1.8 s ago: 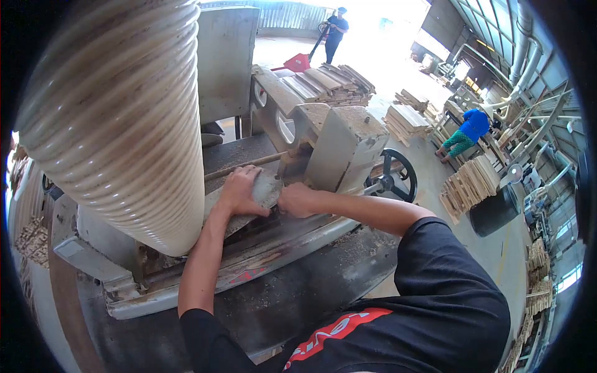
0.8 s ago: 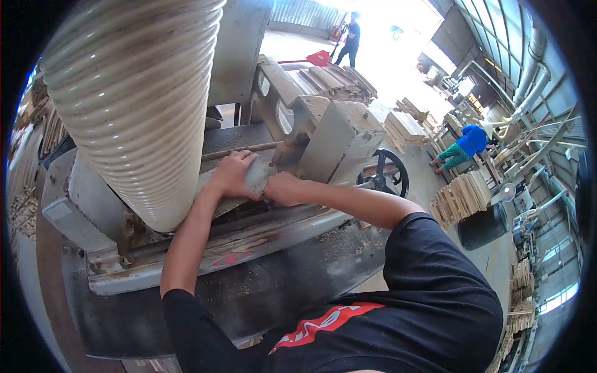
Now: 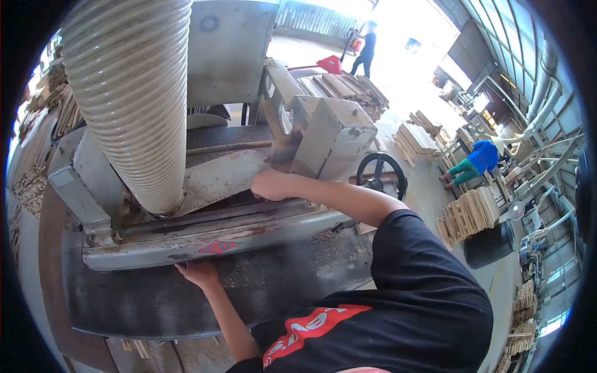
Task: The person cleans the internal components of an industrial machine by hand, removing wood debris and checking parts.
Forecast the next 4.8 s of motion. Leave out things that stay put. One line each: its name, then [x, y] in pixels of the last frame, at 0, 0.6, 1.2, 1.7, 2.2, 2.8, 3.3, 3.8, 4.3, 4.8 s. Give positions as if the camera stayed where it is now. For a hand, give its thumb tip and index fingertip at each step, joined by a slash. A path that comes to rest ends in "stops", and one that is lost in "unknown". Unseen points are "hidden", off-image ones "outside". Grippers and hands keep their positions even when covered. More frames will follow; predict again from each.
left hand: [174, 263]/[181, 245] [182, 251]/[191, 233] [179, 253]/[188, 233] [178, 254]/[184, 234] [180, 254]/[187, 233] [174, 263]/[181, 234] [174, 262]/[183, 234] [179, 263]/[189, 237] [177, 267]/[188, 237] unknown

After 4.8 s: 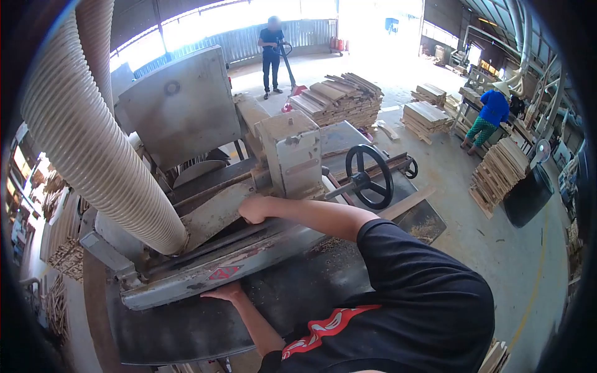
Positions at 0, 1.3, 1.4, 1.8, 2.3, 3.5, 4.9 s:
right hand: [254, 221]/[252, 219] [254, 220]/[255, 219] [251, 219]/[253, 218] [251, 223]/[240, 224] [254, 224]/[249, 222] [252, 220]/[254, 218] [246, 264]/[250, 237]

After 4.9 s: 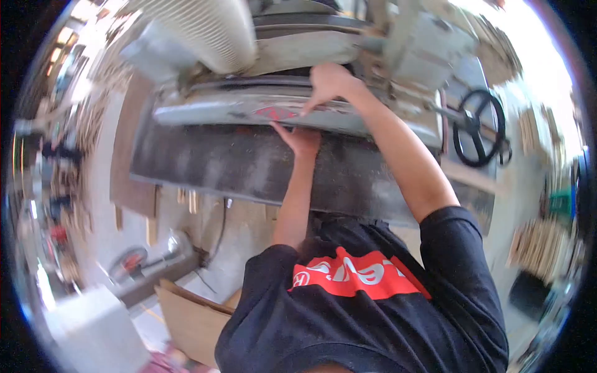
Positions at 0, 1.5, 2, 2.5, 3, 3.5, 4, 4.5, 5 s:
grey metal cover plate: [303, 50] [303, 50] [287, 50] [285, 25] [288, 48] [279, 52] [313, 39] stops
left hand: [269, 123]/[297, 107] [266, 129]/[281, 104] [287, 121]/[298, 124] [275, 150]/[250, 150] [275, 147]/[252, 148] [268, 152]/[248, 151] [301, 60]/[301, 32] [305, 74]/[306, 35] [301, 73]/[306, 33]
right hand: [307, 117]/[327, 93] [298, 63]/[318, 71] [330, 59]/[288, 37] [322, 62]/[280, 38] [331, 61]/[285, 30] [313, 56]/[292, 34] [316, 80]/[312, 72] [314, 93]/[306, 77] [310, 86]/[310, 85]

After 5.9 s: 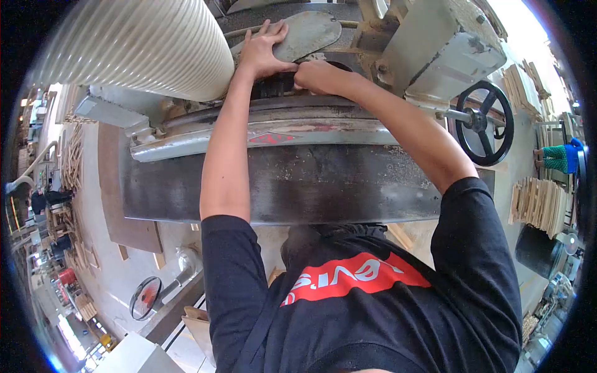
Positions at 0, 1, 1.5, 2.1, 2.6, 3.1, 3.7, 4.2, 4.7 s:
short flat wood strip: hidden [308, 96] [312, 93] [310, 96] [313, 87] [315, 82] [363, 157] [348, 154] [348, 154]
right hand: [310, 92]/[306, 87] [312, 90]/[332, 95] [298, 90]/[319, 97] [304, 87]/[320, 92] [316, 92]/[320, 92] [329, 80]/[327, 76] [371, 153]/[378, 148] [334, 72]/[333, 71] [329, 76]/[333, 73]

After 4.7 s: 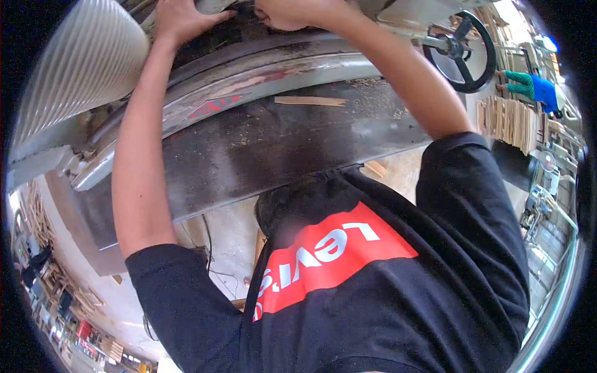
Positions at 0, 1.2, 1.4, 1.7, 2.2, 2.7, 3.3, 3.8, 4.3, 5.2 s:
grey metal cover plate: hidden hidden [214, 2] outside outside outside outside outside outside hidden
split wood strip: hidden hidden hidden hidden hidden hidden [249, 47] [262, 31] [283, 14] [296, 124]
right hand: [269, 15]/[272, 11] outside [298, 68]/[288, 73] [268, 21]/[268, 24] [252, 42]/[245, 36] [242, 47]/[238, 44] [274, 27]/[274, 27] [313, 1]/[316, 5] [360, 10]/outside [374, 111]/[368, 104]

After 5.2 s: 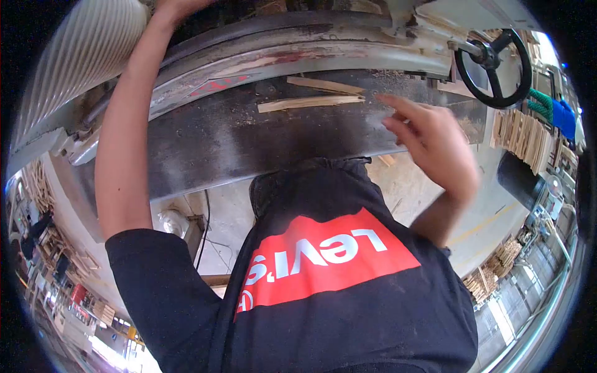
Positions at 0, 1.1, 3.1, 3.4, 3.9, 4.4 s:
short flat wood strip: [325, 85] [325, 85] [325, 85] [304, 112] [276, 146] [198, 208]
split wood strip: [310, 103] [310, 103] [310, 103] [291, 114] [270, 132] [204, 191]
long narrow wood strip: hidden [284, 30] [303, 129] [295, 125] [270, 123] [202, 170]
right hand: [393, 115]/[388, 105] outside unknown

